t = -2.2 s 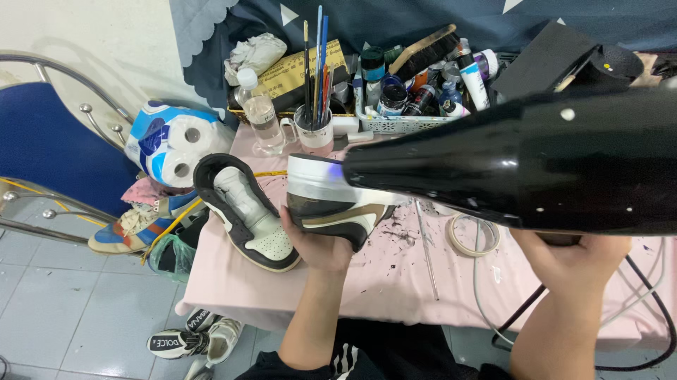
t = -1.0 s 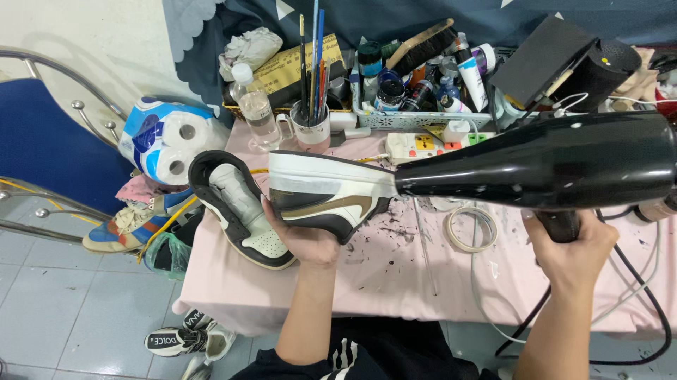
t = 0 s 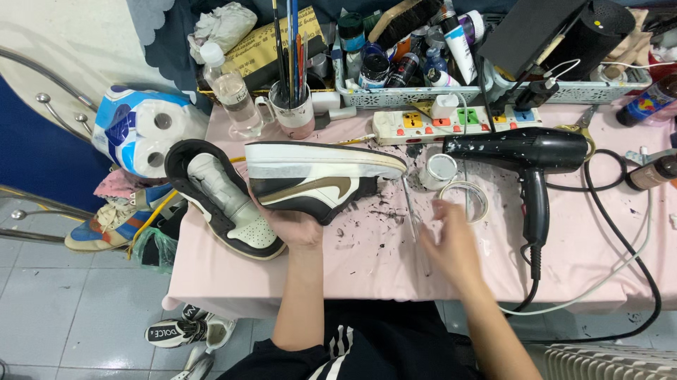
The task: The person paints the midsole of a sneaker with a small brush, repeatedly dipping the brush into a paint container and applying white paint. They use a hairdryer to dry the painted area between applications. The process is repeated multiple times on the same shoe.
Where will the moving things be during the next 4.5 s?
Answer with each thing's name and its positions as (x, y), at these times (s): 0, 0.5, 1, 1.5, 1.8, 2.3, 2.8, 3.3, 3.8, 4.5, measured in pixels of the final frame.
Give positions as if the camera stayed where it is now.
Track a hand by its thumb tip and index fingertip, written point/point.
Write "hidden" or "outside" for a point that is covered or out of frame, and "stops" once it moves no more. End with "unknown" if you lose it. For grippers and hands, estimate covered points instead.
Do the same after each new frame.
white and black sneaker with brown swoosh: (319, 179) (317, 175) (342, 186) (336, 196) (336, 195) (330, 200) (324, 198) (319, 198) (324, 195) (325, 195)
thin silver paintbrush: (415, 224) (451, 234) (501, 149) (477, 155) (473, 156) (433, 203) (389, 212) (382, 205) (327, 241) (324, 250)
left hand: (252, 191)/(267, 167) (254, 187)/(266, 165) (284, 193)/(298, 172) (276, 203)/(293, 183) (276, 203)/(296, 183) (271, 205)/(290, 186) (273, 211)/(298, 185) (270, 213)/(293, 186) (272, 216)/(300, 192) (275, 214)/(299, 191)
right hand: (423, 231)/(437, 204) (445, 226)/(443, 207) (504, 146)/(497, 144) (459, 159)/(462, 160) (458, 157)/(458, 158) (431, 196)/(434, 203) (393, 205)/(397, 208) (377, 193)/(385, 197) (325, 226)/(331, 226) (320, 230)/(324, 232)

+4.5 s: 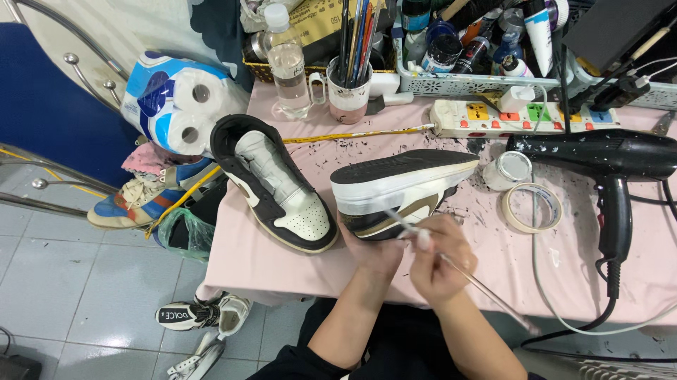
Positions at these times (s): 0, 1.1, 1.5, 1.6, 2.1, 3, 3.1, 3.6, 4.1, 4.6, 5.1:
thin silver paintbrush: (455, 265) (487, 248) (493, 238) (506, 233) (514, 226) (609, 232) (619, 204) (555, 159) (624, 183) (558, 205) (568, 230)
left hand: (339, 207)/(367, 183) (341, 206)/(370, 180) (338, 209)/(371, 181) (339, 208)/(369, 181) (339, 208)/(368, 180) (341, 205)/(375, 176) (342, 205)/(377, 176) (343, 202)/(381, 174) (343, 203)/(379, 175) (343, 204)/(372, 176) (336, 205)/(360, 182)
right hand: (422, 234)/(427, 238) (458, 216)/(464, 219) (446, 214)/(450, 216) (474, 209)/(480, 213) (474, 204)/(478, 209) (579, 202)/(576, 210) (608, 181)/(597, 194) (534, 157)/(540, 163) (618, 168)/(611, 182) (552, 186)/(546, 204) (573, 216)/(561, 223)

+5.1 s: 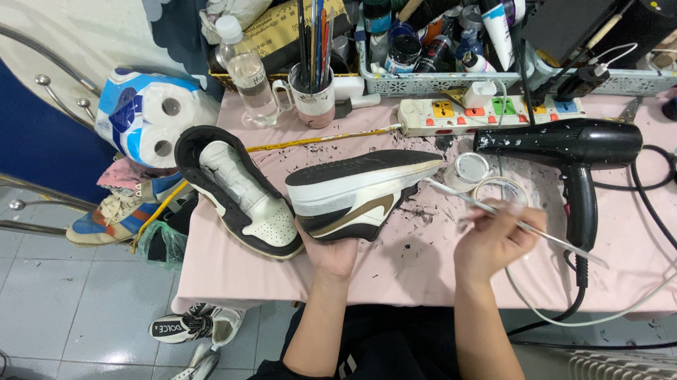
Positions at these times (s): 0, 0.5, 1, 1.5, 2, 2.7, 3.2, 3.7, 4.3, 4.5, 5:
white and black sneaker with brown swoosh: (357, 193) (366, 197) (389, 196) (364, 197) (361, 196) stops
thin silver paintbrush: (514, 221) (445, 229) (456, 232) (472, 237) (500, 214) (452, 196) (436, 244) (464, 226) (478, 228) (455, 243) (473, 222)
left hand: (297, 210)/(320, 186) (307, 209)/(331, 196) (335, 225)/(315, 211) (344, 227)/(329, 210) (338, 227)/(312, 205) (331, 226)/(310, 205) (332, 227)/(307, 206) (333, 229)/(309, 206) stops
right hand: (517, 207)/(509, 214) (388, 246)/(427, 238) (400, 233)/(436, 240) (441, 249)/(454, 241) (484, 204)/(476, 207) (435, 184)/(449, 192) (409, 208)/(414, 219) (449, 204)/(461, 215) (464, 204)/(471, 214) (432, 211)/(444, 219) (451, 198)/(460, 210)

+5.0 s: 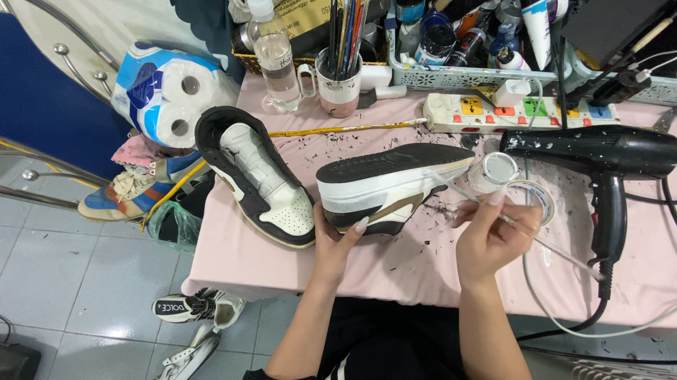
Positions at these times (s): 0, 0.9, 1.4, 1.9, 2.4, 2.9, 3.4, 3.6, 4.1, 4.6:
thin silver paintbrush: (514, 224) (508, 237) (472, 205) (468, 223) (481, 232) (469, 231) (478, 222) (452, 234) (506, 221) (464, 249)
right hand: (492, 198)/(501, 211) (491, 208)/(502, 221) (455, 188)/(463, 198) (447, 202)/(460, 213) (455, 204)/(464, 217) (441, 204)/(453, 215) (450, 198)/(460, 209) (425, 213)/(439, 220) (479, 196)/(487, 208) (437, 211)/(448, 221)

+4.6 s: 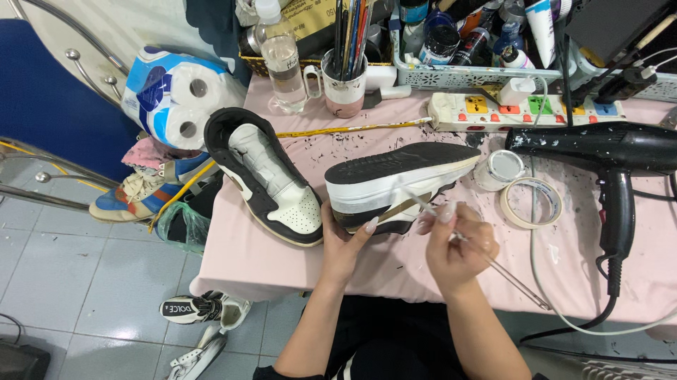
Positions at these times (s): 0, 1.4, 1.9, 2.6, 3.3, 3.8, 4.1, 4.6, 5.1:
thin silver paintbrush: (472, 246) (605, 220) (545, 163) (626, 166) (599, 161) (604, 169) (607, 172) (570, 195) (565, 211)
right hand: (444, 209)/(455, 219) (582, 188)/(586, 203) (531, 158)/(542, 161) (608, 146)/(611, 162) (556, 146)/(559, 158) (572, 150)/(575, 162) (579, 149)/(577, 165) (559, 178)/(554, 192) (544, 184)/(548, 191)

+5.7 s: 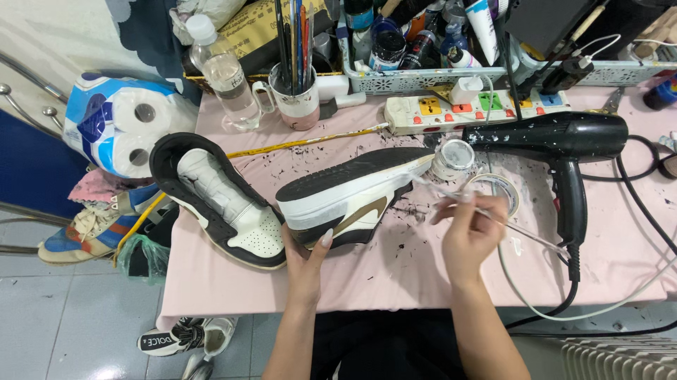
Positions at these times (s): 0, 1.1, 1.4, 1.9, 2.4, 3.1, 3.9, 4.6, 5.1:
thin silver paintbrush: (488, 214) (455, 242) (432, 233) (454, 245) (462, 224) (431, 249) (451, 217) (436, 218) (448, 224)
right hand: (467, 194)/(468, 201) (430, 211)/(435, 220) (409, 214)/(415, 223) (427, 209)/(430, 220) (435, 203)/(440, 210) (405, 232)/(421, 229) (420, 205)/(433, 204) (405, 209)/(420, 207) (416, 213)/(432, 210)

